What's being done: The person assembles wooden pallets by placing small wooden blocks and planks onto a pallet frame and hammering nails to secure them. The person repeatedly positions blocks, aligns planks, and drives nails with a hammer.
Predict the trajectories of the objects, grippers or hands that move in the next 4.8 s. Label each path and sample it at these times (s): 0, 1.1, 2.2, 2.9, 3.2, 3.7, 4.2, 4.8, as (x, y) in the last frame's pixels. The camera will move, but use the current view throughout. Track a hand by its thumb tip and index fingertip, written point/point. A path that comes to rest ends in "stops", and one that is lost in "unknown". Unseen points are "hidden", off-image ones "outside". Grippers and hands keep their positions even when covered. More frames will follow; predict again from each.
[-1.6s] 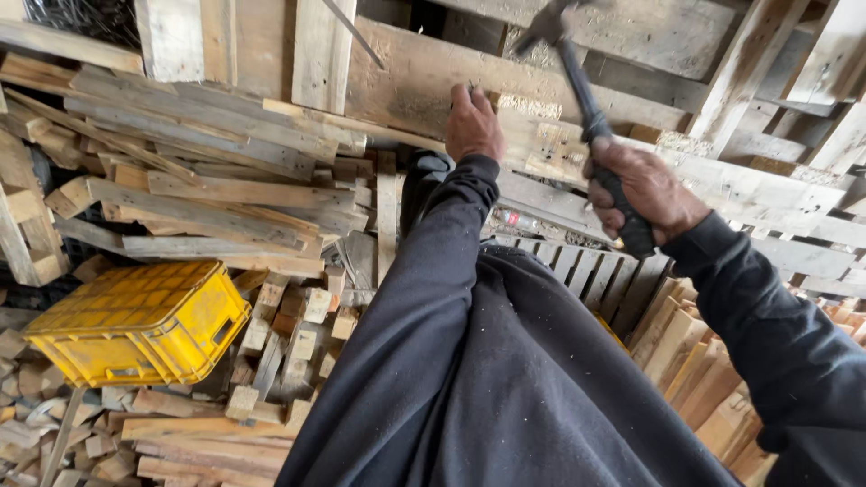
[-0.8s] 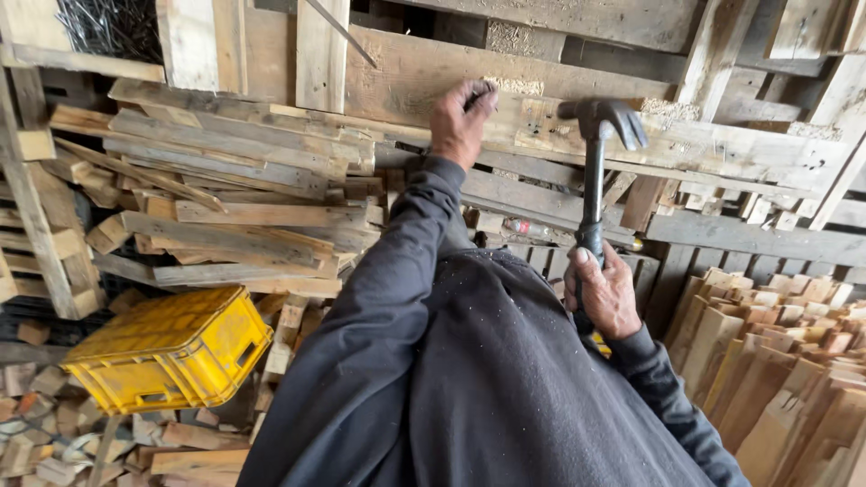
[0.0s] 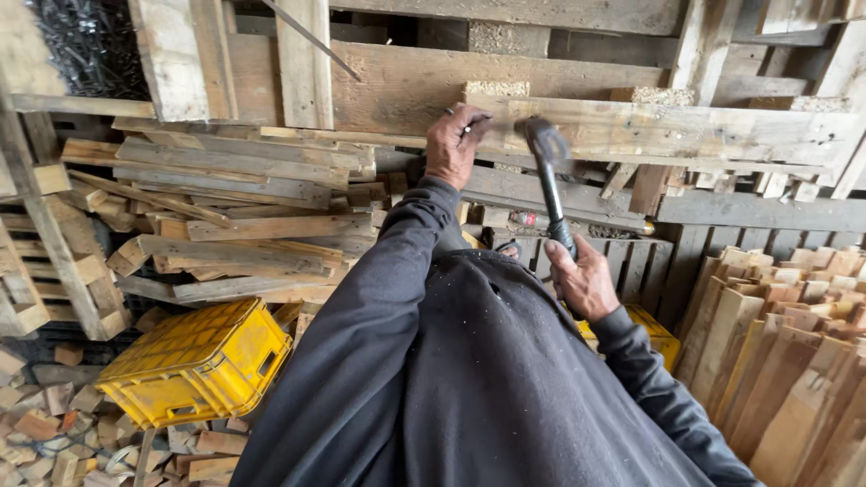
claw hammer: (553, 210) (792, 189) (857, 227) (507, 42) outside outside stops
weathered plank with blocks attached: (649, 133) (649, 133) (649, 133) (649, 133) (649, 133) (701, 162) (655, 279) (482, 426)
left hand: (490, 120)/(487, 117) (429, 83)/(430, 86) (424, 77)/(426, 80) (432, 78)/(451, 89) (433, 51)/(444, 51) (587, 163)/(554, 147) (537, 248)/(524, 237) (504, 402)/(508, 376)
right hand: (550, 246)/(552, 252) (755, 250)/(702, 199) (771, 267)/(731, 204) (518, 106)/(526, 118) outside (587, 190)/(597, 182) (479, 250)/(456, 259) (471, 402)/(458, 374)

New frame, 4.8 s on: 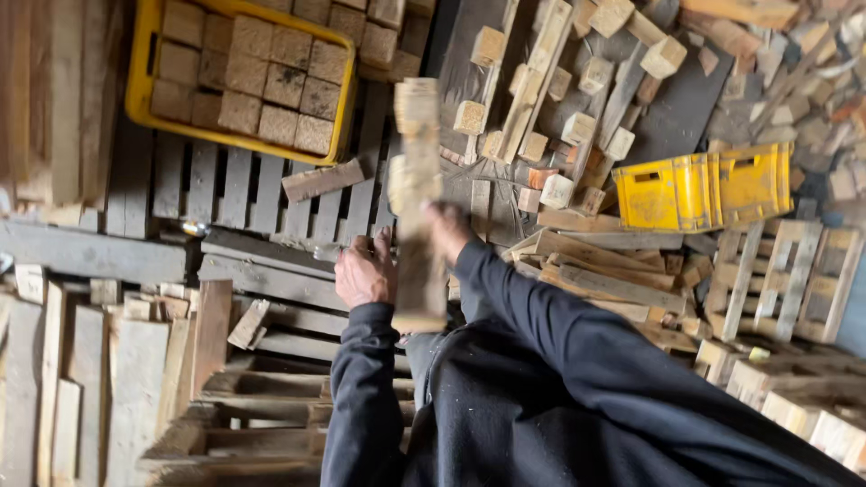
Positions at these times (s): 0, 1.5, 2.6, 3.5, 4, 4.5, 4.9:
left hand: (385, 232)/(372, 250) outside outside outside outside outside outside
right hand: (421, 200)/(428, 226) (243, 472)/(247, 464) outside outside outside outside outside

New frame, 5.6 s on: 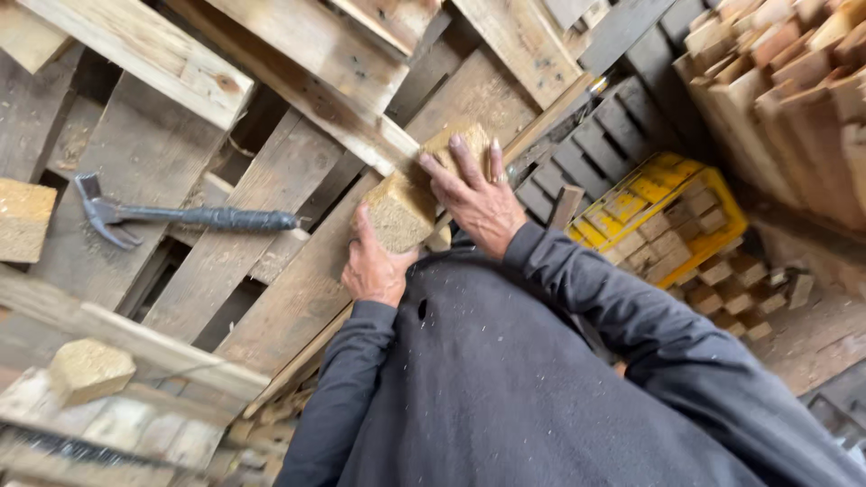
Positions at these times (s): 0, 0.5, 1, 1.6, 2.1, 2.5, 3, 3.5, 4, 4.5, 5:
chipboard block: (399, 212) (397, 212) (378, 203) (361, 218) (364, 214) (372, 227) (368, 205) (369, 210) (396, 214) (370, 224) (372, 215)
chipboard block with stamped lettering: (457, 156) (497, 109) (487, 113) (499, 104) (499, 103) (497, 106) (495, 108) (489, 115) stops
left hand: (418, 246)/(358, 200) (418, 245)/(357, 196) (412, 230)/(342, 200) (347, 218)/(368, 216) (381, 241)/(330, 194) (390, 253)/(352, 218) (392, 226)/(330, 201) (397, 234)/(330, 203) (425, 233)/(364, 200) (392, 217)/(358, 234) (404, 227)/(332, 205)
right hand: (458, 202)/(436, 176) (524, 111)/(506, 72) (533, 109)/(477, 88) (546, 111)/(492, 65) (539, 125)/(490, 63) (536, 127)/(493, 70) (531, 129)/(491, 72) (525, 124)/(485, 81) (523, 126)/(489, 75) (525, 124)/(491, 71) (524, 128)/(487, 80)

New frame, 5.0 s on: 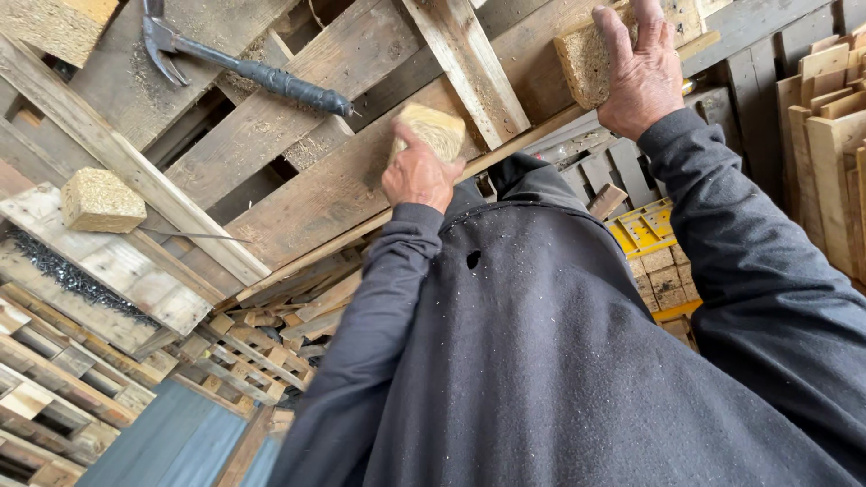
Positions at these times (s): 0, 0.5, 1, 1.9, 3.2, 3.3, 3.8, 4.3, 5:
chipboard block: (430, 135) (439, 140) (456, 151) (444, 139) stops
chipboard block with stamped lettering: (591, 58) (591, 66) (590, 69) (609, 39) stops
chipboard block: (57, 27) (57, 27) (57, 27) (57, 27) (156, 123) (182, 153) (334, 181) (350, 192) (353, 205)
left hand: (455, 164)/(391, 116) (454, 192)/(387, 119) (462, 197)/(424, 128) (272, 110)/(261, 100) (113, 124)/(163, 101) (159, 153)/(215, 123) (337, 189)/(339, 189) (345, 195)/(343, 195) (370, 244)/(329, 186)
right hand: (618, 92)/(602, 20) (613, 102)/(601, 24) (612, 105)/(603, 24) (375, 194)/(349, 168) (230, 166)/(229, 105) (235, 188)/(225, 127) (378, 203)/(377, 161) (407, 203)/(396, 181) (413, 227)/(410, 204)

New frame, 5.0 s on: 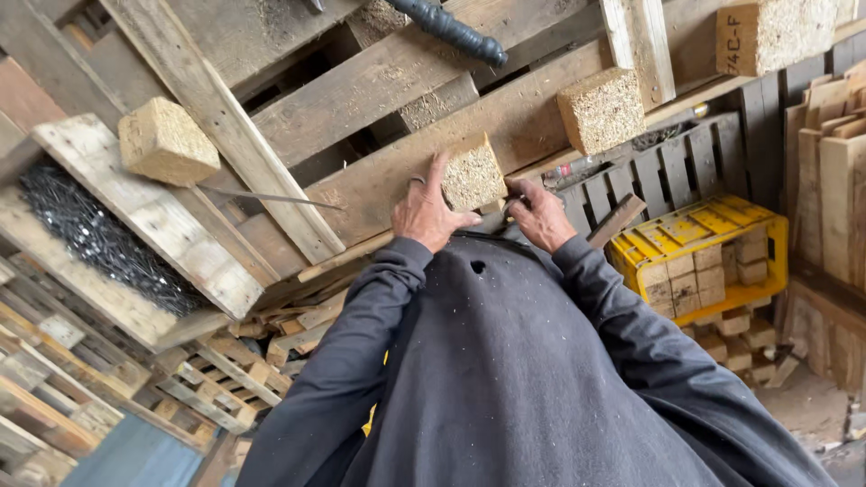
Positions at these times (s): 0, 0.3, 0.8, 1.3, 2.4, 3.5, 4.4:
chipboard block: (471, 173) (471, 180) (481, 174) (492, 167) stops
pale wooden plank: outside outside outside outside (604, 107) (618, 118) (651, 121)
left hand: (471, 220)/(434, 156) (464, 222)/(433, 147) outside (493, 92)/(467, 66) (496, 177)/(474, 124) (726, 96)/(752, 19) (767, 54)/outside
right hand: (512, 207)/(506, 183) (510, 215)/(500, 198) outside (614, 16)/(582, 14) (707, 96)/(724, 91) (678, 85)/(760, 54) (688, 101)/(793, 52)

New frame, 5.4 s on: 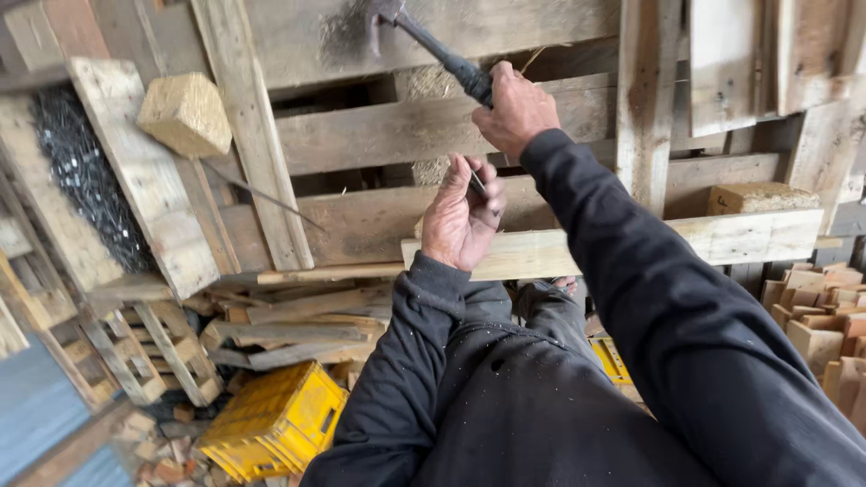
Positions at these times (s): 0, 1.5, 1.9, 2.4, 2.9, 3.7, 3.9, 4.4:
claw hammer: (444, 57) (777, 356) (801, 416) (721, 349) outside (790, 376) outside outside
small bunch of steel nails: (476, 181) (742, 253) hidden hidden hidden (681, 195) (684, 192) hidden
left hand: (450, 162)/(472, 169) (754, 260)/(763, 252) (715, 263)/(738, 202) (683, 269)/(710, 210) (706, 221)/(726, 193) (692, 189)/(689, 178) (687, 193)/(688, 184) (694, 196)/(687, 177)
right hand: (485, 115)/(502, 86) (710, 373)/(706, 381) (730, 423)/(703, 414) (670, 363)/(654, 364) outside (741, 372)/(718, 373) outside outside/(849, 430)

